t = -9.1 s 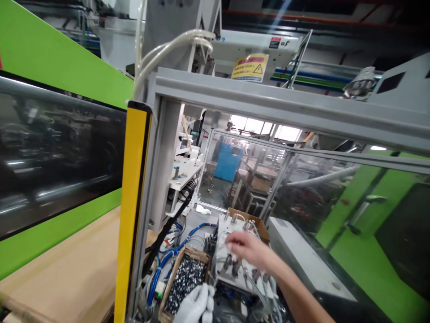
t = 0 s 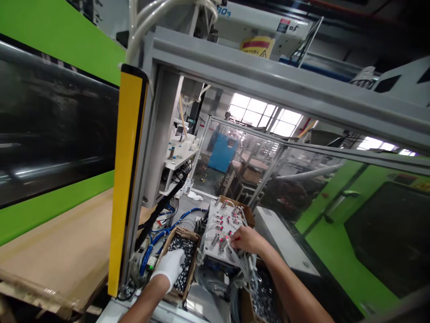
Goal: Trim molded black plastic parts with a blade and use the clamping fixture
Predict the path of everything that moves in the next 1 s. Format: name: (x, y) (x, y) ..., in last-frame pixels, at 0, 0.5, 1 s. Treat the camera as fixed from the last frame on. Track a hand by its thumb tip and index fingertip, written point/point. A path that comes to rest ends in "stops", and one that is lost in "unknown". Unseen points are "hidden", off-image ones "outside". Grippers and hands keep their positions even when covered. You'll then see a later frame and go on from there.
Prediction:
small black plastic part: hidden (205, 265) (240, 244)
left hand: (186, 262)/(184, 264) (202, 275)/(202, 255) (205, 268)/(204, 263)
right hand: (235, 246)/(234, 249) (215, 266)/(208, 267) (241, 251)/(238, 250)

